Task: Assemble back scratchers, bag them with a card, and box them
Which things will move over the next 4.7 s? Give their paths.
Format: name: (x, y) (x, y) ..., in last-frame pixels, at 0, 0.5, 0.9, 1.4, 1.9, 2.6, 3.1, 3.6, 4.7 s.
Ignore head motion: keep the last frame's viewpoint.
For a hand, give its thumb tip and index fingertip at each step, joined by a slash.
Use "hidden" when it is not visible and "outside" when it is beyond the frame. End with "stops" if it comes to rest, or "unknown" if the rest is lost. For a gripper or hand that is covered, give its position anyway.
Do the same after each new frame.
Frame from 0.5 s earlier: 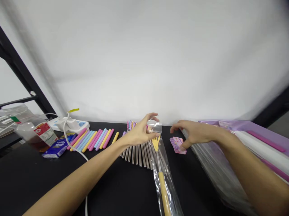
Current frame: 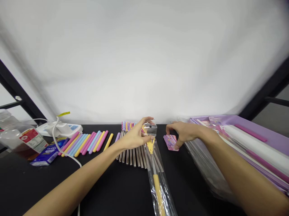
yellow back scratcher in clear bag: (156, 174) (156, 174) (173, 143) (157, 176) (156, 176) (151, 176) (152, 176) (160, 170) hidden
small pink card: (171, 142) (171, 141) (174, 135) (154, 121) (155, 127) (155, 131) (154, 130) (150, 121) hidden
left hand: (154, 137)/(155, 120) (155, 138)/(156, 120) (155, 139)/(157, 121) (158, 140)/(157, 119) (157, 139)/(153, 113) (160, 141)/(156, 120) (160, 139)/(157, 122) (158, 129)/(157, 130) (222, 138)/(224, 134)
right hand: (176, 150)/(169, 135) (176, 149)/(171, 135) (173, 141)/(176, 136) (158, 120)/(153, 119) (154, 123)/(153, 123) (155, 131)/(157, 125) (155, 128)/(156, 127) (159, 122)/(165, 123) (236, 146)/(239, 146)

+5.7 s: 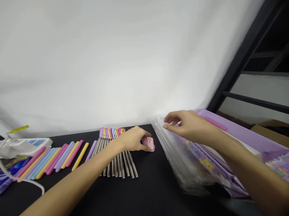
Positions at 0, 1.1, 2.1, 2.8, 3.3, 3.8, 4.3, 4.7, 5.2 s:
telescopic metal rod with yellow claw: (131, 159) (131, 159) (130, 149) (120, 120) (121, 119) (123, 121) (130, 120) (136, 118) (138, 118)
yellow handle grip: (80, 156) (80, 156) (76, 162) (96, 159) (97, 163) (96, 161) (97, 155) (104, 142) (105, 138)
left hand: (152, 151)/(153, 140) (135, 131)/(136, 133) (78, 152)/(89, 145) (110, 146)/(108, 151) (114, 150)/(108, 152) (114, 150)/(109, 154) (117, 145)/(116, 148) (120, 137)/(121, 143) (120, 134)/(121, 140)
right hand: (164, 126)/(165, 123) (150, 133)/(152, 130) (125, 141)/(124, 134) (122, 112)/(124, 111) (123, 111)/(126, 110) (126, 116)/(128, 113) (132, 120)/(135, 115) (135, 106)/(138, 113) (136, 111)/(139, 121)

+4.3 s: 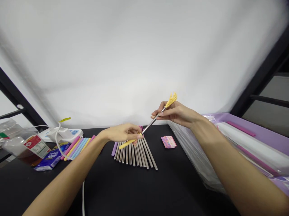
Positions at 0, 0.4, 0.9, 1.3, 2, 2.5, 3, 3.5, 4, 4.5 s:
telescopic metal rod with yellow claw: (158, 116) (163, 114) (163, 115) (167, 116) (159, 123) (158, 121) (155, 124) (155, 127) (154, 124) (154, 121)
yellow handle grip: (128, 143) (134, 133) (134, 130) (134, 127) (137, 128) (137, 128) (137, 129) (137, 129) hidden hidden
left hand: (145, 137)/(141, 140) (147, 131)/(145, 136) (147, 128)/(145, 134) (147, 127)/(145, 134) (146, 128)/(144, 133) (153, 125)/(150, 135) (149, 127)/(146, 133) (145, 131)/(140, 135) (143, 127)/(140, 129) (128, 126)/(128, 129)
right hand: (160, 116)/(161, 112) (163, 104)/(164, 110) (159, 109)/(162, 118) (159, 114)/(161, 125) (158, 108)/(166, 128) (149, 111)/(163, 122) (147, 118)/(161, 127) (145, 119)/(156, 129) (146, 117)/(156, 128) (156, 115)/(167, 124)

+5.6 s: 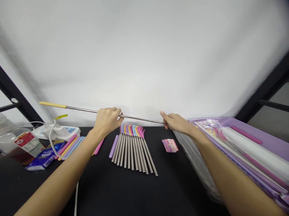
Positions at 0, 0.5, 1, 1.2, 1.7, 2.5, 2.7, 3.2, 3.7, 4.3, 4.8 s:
telescopic metal rod with yellow claw: (130, 118) (133, 123) (146, 120) (149, 125) (140, 125) (149, 129) (149, 128) (151, 125) (147, 123) (135, 118) (128, 117)
yellow handle grip: (53, 104) (61, 115) (98, 116) (109, 125) (106, 126) (133, 129) (133, 128) (114, 123) (97, 120) (58, 109) (42, 107)
left hand: (119, 114)/(117, 115) (131, 122)/(129, 123) (126, 121)/(123, 123) (130, 124)/(127, 127) (125, 125)/(126, 127) (134, 128)/(134, 129) (130, 126)/(131, 126) (131, 123)/(131, 124) (137, 123)/(135, 123) (120, 115)/(118, 117) (117, 115)/(116, 118)
right hand: (162, 112)/(169, 128) (152, 114)/(160, 129) (154, 116)/(161, 127) (152, 116)/(158, 128) (157, 114)/(168, 126) (146, 121)/(153, 130) (143, 120)/(152, 130) (145, 118)/(153, 129) (151, 116)/(158, 129) (165, 118)/(171, 128) (167, 118)/(172, 127)

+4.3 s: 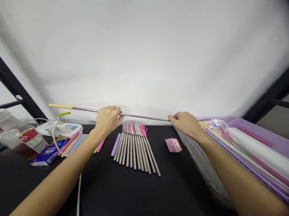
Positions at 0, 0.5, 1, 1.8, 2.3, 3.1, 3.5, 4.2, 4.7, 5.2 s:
telescopic metal rod with yellow claw: (138, 116) (130, 115) (135, 114) (151, 121) (152, 126) (152, 127) (151, 119) (148, 118) (138, 112) (143, 119)
yellow handle grip: (61, 106) (44, 104) (55, 101) (112, 114) (114, 125) (124, 125) (114, 117) (92, 109) (60, 102) (78, 113)
left hand: (123, 113)/(120, 115) (120, 113)/(118, 116) (120, 111)/(119, 112) (135, 120)/(135, 122) (132, 125)/(133, 125) (149, 129)/(145, 130) (136, 121)/(134, 120) (131, 118)/(130, 117) (115, 109)/(112, 109) (128, 119)/(128, 120)
right hand: (169, 117)/(174, 127) (171, 117)/(176, 126) (168, 115)/(172, 126) (153, 117)/(155, 128) (158, 117)/(165, 129) (153, 116)/(154, 129) (156, 115)/(162, 124) (163, 115)/(167, 126) (176, 114)/(178, 124) (166, 115)/(169, 127)

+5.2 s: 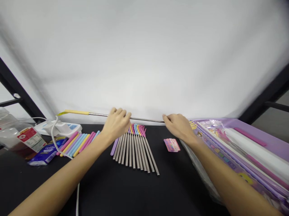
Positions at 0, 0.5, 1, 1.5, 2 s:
telescopic metal rod with yellow claw: (142, 119) (153, 120) (147, 123) (149, 128) (165, 133)
yellow handle grip: (77, 112) (107, 116) (111, 123) hidden hidden
left hand: (127, 119)/(127, 120) (126, 118)/(125, 120) (122, 123)/(126, 125) (142, 131)/(141, 132) (158, 138)/(156, 137)
right hand: (164, 116)/(167, 127) (164, 116)/(166, 125) (158, 116)/(165, 126) (149, 120)/(155, 133) (192, 126)/(189, 126)

